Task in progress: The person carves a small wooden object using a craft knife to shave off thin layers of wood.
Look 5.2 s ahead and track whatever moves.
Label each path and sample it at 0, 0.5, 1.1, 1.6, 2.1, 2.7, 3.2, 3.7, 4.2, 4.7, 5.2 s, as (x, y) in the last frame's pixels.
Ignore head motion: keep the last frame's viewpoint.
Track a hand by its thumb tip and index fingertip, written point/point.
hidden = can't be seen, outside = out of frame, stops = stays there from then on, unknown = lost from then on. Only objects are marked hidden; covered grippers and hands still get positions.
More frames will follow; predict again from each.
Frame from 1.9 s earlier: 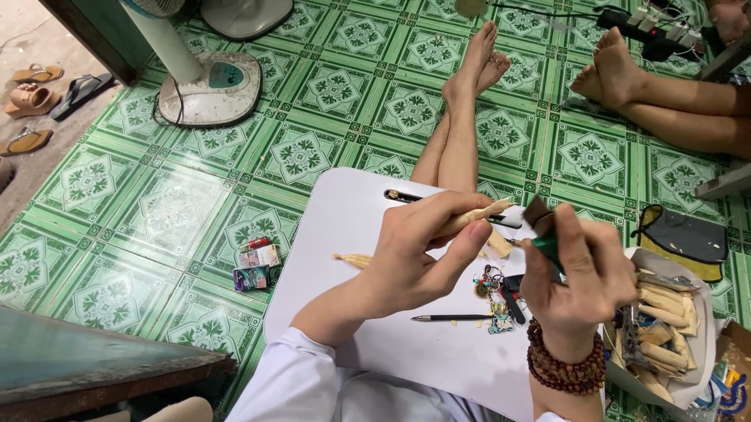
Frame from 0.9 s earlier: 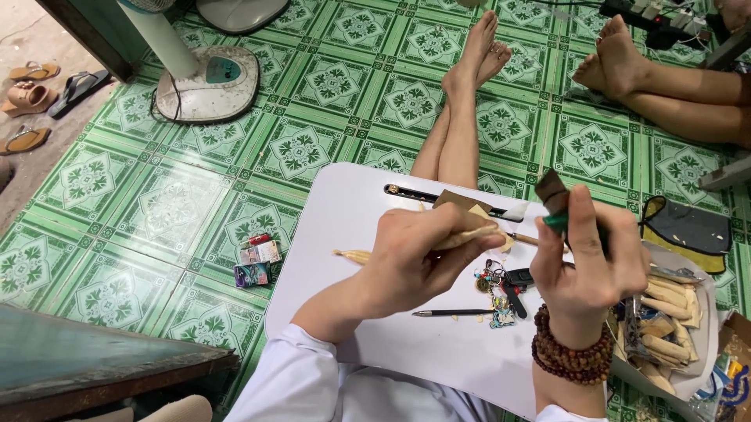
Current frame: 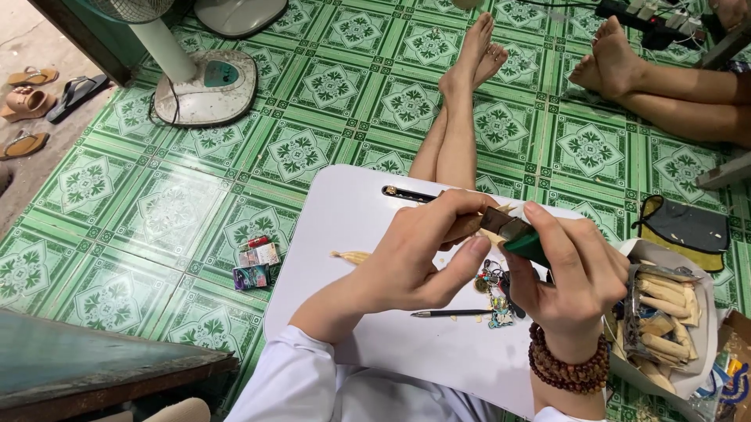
green utility knife: (522, 240) (569, 224) (528, 245) (520, 239) (559, 233) (517, 238) (564, 229) (515, 239) (571, 219) (521, 239) (538, 237)
slim carved wood piece: (488, 215) (485, 214) (496, 215) (493, 213) (483, 222) (501, 210) (480, 218) (497, 209) (469, 235) (495, 210) (486, 222)
left hand: (483, 243)/(493, 206) (493, 238)/(491, 209) (488, 248)/(502, 208) (485, 231)/(494, 209) (496, 233)/(490, 220) (486, 231)/(494, 211) (494, 229)/(488, 217) (491, 243)/(498, 203) (495, 245)/(481, 238) (488, 240)/(508, 193) (493, 232)/(493, 218)
right hand: (506, 231)/(529, 203) (547, 214)/(583, 184) (509, 243)/(529, 209) (507, 230)/(534, 206) (540, 222)/(578, 196) (503, 226)/(529, 205) (541, 222)/(583, 196) (496, 230)/(529, 203) (548, 208)/(590, 182) (503, 232)/(524, 205) (525, 221)/(551, 203)

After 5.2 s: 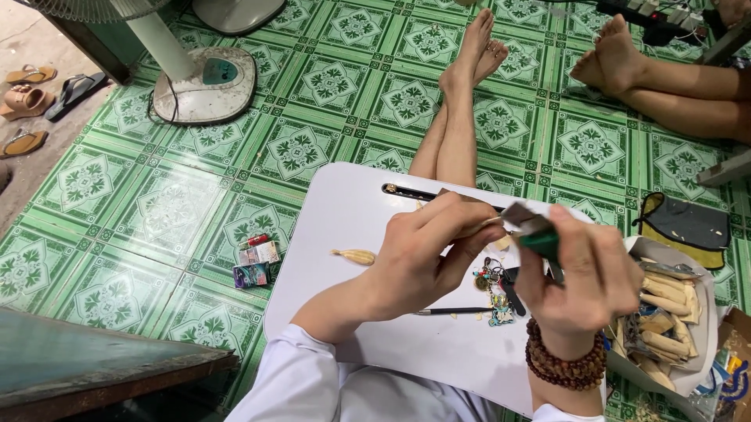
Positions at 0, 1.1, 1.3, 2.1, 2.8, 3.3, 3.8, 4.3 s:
green utility knife: (539, 237) (529, 246) (521, 246) (518, 246) (526, 250) (523, 244) (528, 259) (528, 256)
slim carved wood piece: (487, 222) (493, 222) (496, 221) (500, 220) (506, 220) (503, 214) (492, 234) (502, 231)
left hand: (494, 232)/(494, 218) (494, 241)/(494, 210) (494, 235)/(497, 211) (488, 237)/(497, 210) (490, 249)/(506, 206) (487, 242)/(502, 199) (498, 248)/(489, 223) (497, 247)/(496, 220)
right hand: (525, 221)/(551, 203) (534, 254)/(526, 225) (520, 252)/(514, 225) (521, 252)/(516, 229) (500, 244)/(526, 216) (499, 236)/(528, 208) (521, 257)/(521, 233) (519, 253)/(516, 232)

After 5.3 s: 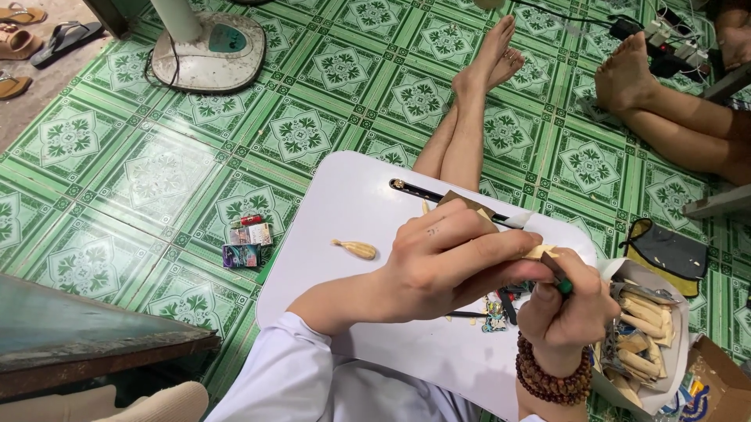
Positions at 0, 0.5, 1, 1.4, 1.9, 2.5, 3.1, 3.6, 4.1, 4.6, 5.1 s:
green utility knife: (559, 278) (556, 271) (553, 273) (608, 282) (627, 283) (574, 273) (546, 270) (551, 257) (589, 286) (550, 273) (551, 270)
slim carved wood piece: (535, 251) (530, 248) (528, 252) (558, 252) (563, 261) (534, 235) (562, 241) (542, 240) (520, 218) (538, 232) (541, 242)
left hand: (536, 268)/(531, 238) (533, 266)/(530, 238) (537, 278)/(542, 234) (518, 266)/(566, 224) (532, 277)/(566, 246) (519, 253)/(552, 222) (533, 274)/(566, 233) (533, 260)/(566, 208) (502, 230)/(542, 212) (513, 265)/(555, 226) (529, 270)/(545, 236)
right hand: (549, 277)/(554, 248) (546, 272)/(540, 247) (540, 279)/(529, 259) (568, 286)/(559, 261) (567, 269)/(574, 256) (549, 291)/(545, 228) (512, 266)/(538, 246) (509, 252)/(552, 224) (543, 281)/(566, 235) (516, 274)/(546, 245) (522, 261)/(551, 238)

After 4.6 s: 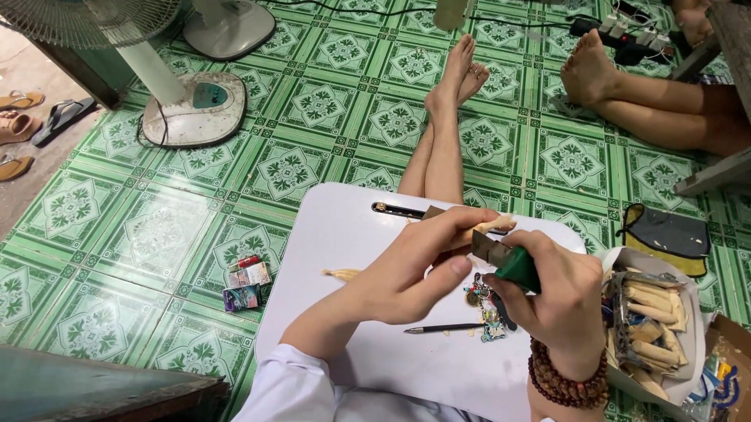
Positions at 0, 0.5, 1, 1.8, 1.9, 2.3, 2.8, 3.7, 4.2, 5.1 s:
green utility knife: (514, 264) (514, 260) (514, 264) (509, 269) (512, 271) (511, 266) (511, 257) (503, 248) (505, 243) (572, 256)
slim carved wood piece: (483, 227) (490, 236) (496, 236) (502, 249) (507, 249) (501, 246) (491, 234) (490, 222) (492, 218) (490, 228)
left hand: (465, 263)/(499, 219) (486, 264)/(491, 231) (464, 264)/(507, 218) (491, 288)/(512, 230) (492, 282)/(508, 234) (493, 277)/(503, 235) (488, 259)/(494, 228) (488, 254)/(485, 217) (487, 248)/(493, 207) (478, 246)/(492, 197)
right hand: (483, 270)/(507, 237) (486, 256)/(508, 231) (478, 277)/(505, 247) (469, 277)/(510, 253) (471, 275)/(512, 245) (468, 269)/(510, 244) (469, 253)/(519, 244) (462, 248)/(512, 244) (469, 245)/(510, 237) (528, 258)/(525, 224)

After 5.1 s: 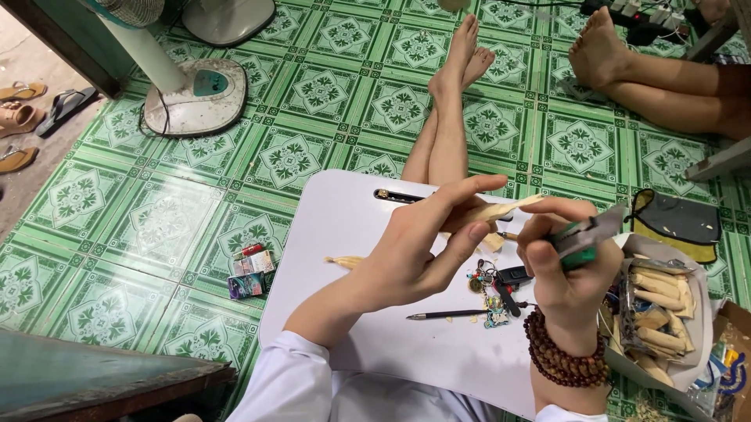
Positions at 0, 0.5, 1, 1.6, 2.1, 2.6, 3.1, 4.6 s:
green utility knife: (580, 240) (516, 245) (515, 250) (511, 231) (517, 245) (515, 228) (589, 236) (600, 297)
slim carved wood piece: (495, 211) (497, 210) (495, 220) (491, 203) (497, 219) (493, 203) (489, 220) (493, 231)
left hand: (483, 230)/(498, 179) (471, 249)/(510, 197) (498, 261)/(508, 208) (494, 235)/(486, 209) (499, 252)/(507, 209) (496, 232)/(486, 206) (487, 242)/(507, 201) (479, 247)/(485, 216)
right hand: (534, 242)/(532, 208) (485, 255)/(513, 222) (485, 260)/(511, 231) (480, 224)/(522, 217) (491, 252)/(513, 230) (481, 217)/(524, 216) (533, 232)/(548, 208) (527, 245)/(544, 242)

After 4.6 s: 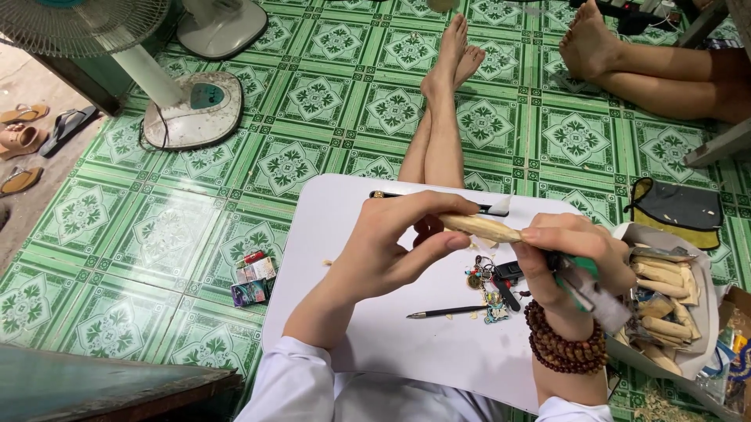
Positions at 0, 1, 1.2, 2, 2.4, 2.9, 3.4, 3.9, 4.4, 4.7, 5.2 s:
green utility knife: (590, 290) (570, 240) (569, 237) (532, 226) (484, 269) (450, 284) (452, 278) (454, 288) (440, 301) (439, 302) (426, 299)
slim carved wood piece: (481, 227) (482, 223) (487, 222) (437, 205) (435, 266) (415, 274) (403, 233) (400, 267) (393, 275) stops
bulb-shaped ridged wood carving: (330, 263) (330, 263) (330, 263) (330, 263) (330, 263) (330, 263) (330, 263) (356, 213) (350, 234) (347, 246) (347, 246)
black pen-style craft knife: (447, 312) (447, 312) (447, 312) (447, 312) (447, 312) (447, 312) (459, 264) stops
left hand: (466, 244)/(470, 213) (482, 247)/(479, 205) (477, 238)/(489, 203) (423, 224)/(425, 205) (421, 252)/(430, 253) (411, 255)/(415, 249) (413, 252)/(410, 234) (394, 267)/(399, 260) (385, 265)/(390, 253) (389, 276)/(378, 268) (394, 277)/(391, 253)
right hand: (517, 240)/(533, 236) (532, 246)/(546, 207) (540, 262)/(563, 209) (515, 228)/(519, 187) (469, 272)/(465, 258) (446, 289)/(447, 266) (447, 279)/(449, 259) (448, 287)/(448, 267) (434, 302)/(433, 280) (433, 302)/(431, 280) (424, 299)/(422, 269)

